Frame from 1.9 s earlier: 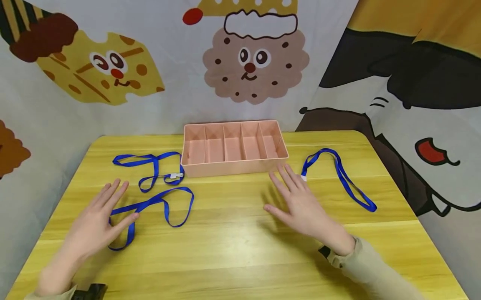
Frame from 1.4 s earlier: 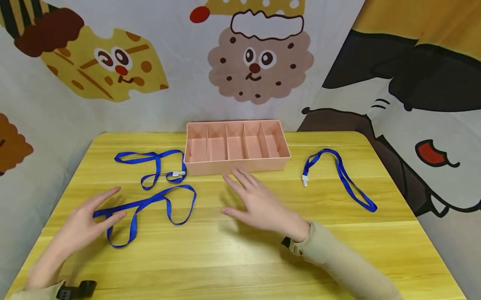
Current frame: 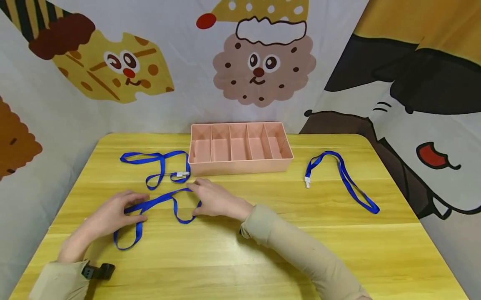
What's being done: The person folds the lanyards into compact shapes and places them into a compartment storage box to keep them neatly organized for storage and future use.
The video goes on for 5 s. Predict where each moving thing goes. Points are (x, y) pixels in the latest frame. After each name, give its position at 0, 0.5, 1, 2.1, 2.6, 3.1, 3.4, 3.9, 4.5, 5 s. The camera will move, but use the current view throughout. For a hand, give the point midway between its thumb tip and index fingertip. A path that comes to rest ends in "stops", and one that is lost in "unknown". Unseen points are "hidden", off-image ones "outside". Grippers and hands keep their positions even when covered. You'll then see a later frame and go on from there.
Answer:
blue lanyard with white clip: (156, 202) (157, 208) (175, 210) (229, 208) (232, 208) (230, 208) (231, 207) (240, 192) (245, 183) (249, 181)
left hand: (150, 209) (150, 212) (167, 212) (221, 209) (226, 212) (224, 212) (224, 211) (227, 200) (227, 196) (224, 191)
right hand: (189, 199) (203, 206) (225, 204) (288, 199) (283, 198) (279, 207) (285, 202) (293, 180) (304, 165) (311, 161)

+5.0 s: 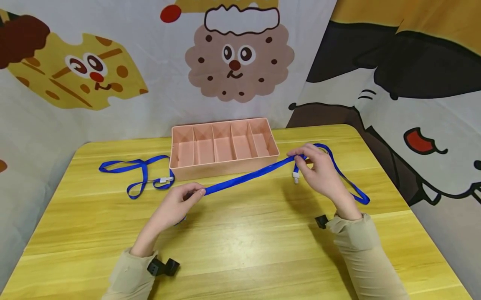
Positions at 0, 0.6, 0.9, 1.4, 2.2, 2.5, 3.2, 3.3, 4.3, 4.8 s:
blue lanyard with white clip: (233, 182) (237, 179) (242, 176) (249, 175) (253, 171) (253, 168) (255, 165) (257, 164) (261, 153) (257, 147)
left hand: (206, 194) (206, 196) (207, 196) (210, 199) (207, 196) (206, 196) (205, 195) (205, 195) (218, 204) (231, 206)
right hand: (295, 156) (301, 151) (307, 145) (316, 138) (318, 142) (327, 133) (325, 134) (328, 129) (324, 71) (294, 29)

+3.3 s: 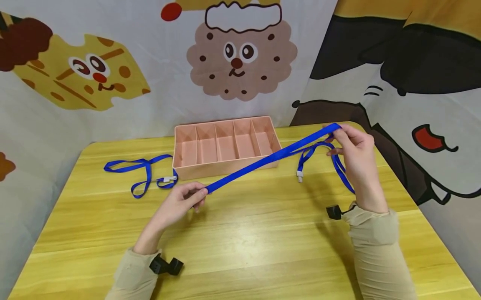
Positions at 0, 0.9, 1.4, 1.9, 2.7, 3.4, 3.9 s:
blue lanyard with white clip: (259, 163) (263, 153) (259, 148) (248, 142) (253, 142) (256, 149) (256, 147)
left hand: (208, 195) (221, 204) (233, 206) (246, 179) (247, 178) (248, 179) (244, 175)
right hand: (332, 128) (327, 69) (295, 26) (273, 5) (287, 30) (304, 53) (311, 59)

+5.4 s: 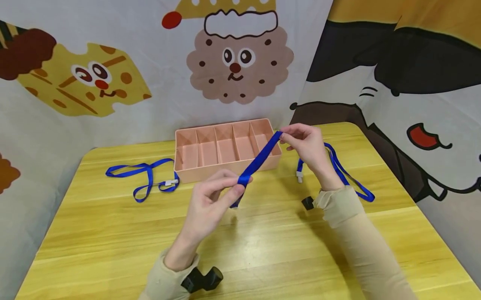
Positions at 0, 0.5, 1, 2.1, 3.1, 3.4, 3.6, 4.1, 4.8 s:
blue lanyard with white clip: (247, 175) (230, 171) (225, 179) (223, 187) (228, 188) (231, 187) (228, 188) stops
left hand: (248, 186) (230, 178) (228, 180) (220, 171) (229, 172) (232, 174) (231, 173) (226, 170) (227, 171)
right hand: (283, 133) (271, 151) (252, 168) (230, 197) (235, 190) (235, 188) (234, 192) (230, 196) (226, 198)

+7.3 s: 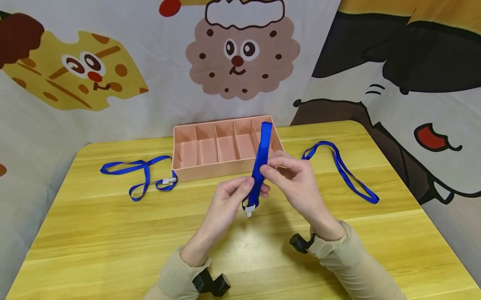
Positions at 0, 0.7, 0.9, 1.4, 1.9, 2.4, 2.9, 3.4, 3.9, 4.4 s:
blue lanyard with white clip: (259, 168) (258, 167) (258, 167) (260, 166) (258, 173) (257, 172) (258, 172) (258, 171) (257, 184) (252, 180)
right hand: (262, 170) (263, 170) (261, 169) (262, 166) (263, 163) (263, 164) (263, 163) (262, 163) (264, 159) (261, 162)

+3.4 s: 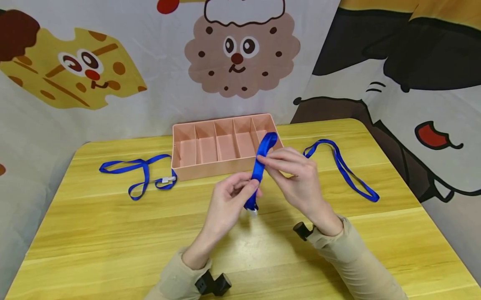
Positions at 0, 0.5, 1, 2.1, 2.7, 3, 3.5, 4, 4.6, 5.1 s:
blue lanyard with white clip: (259, 170) (257, 183) (253, 180) (237, 186) (236, 186) (243, 179) (248, 174) (251, 172) (254, 175) (251, 177)
left hand: (260, 182) (261, 184) (254, 180) (240, 170) (241, 172) (239, 167) (243, 172) (247, 174) (252, 178) (252, 179)
right hand: (262, 163) (265, 158) (261, 161) (242, 184) (239, 188) (246, 178) (251, 173) stops

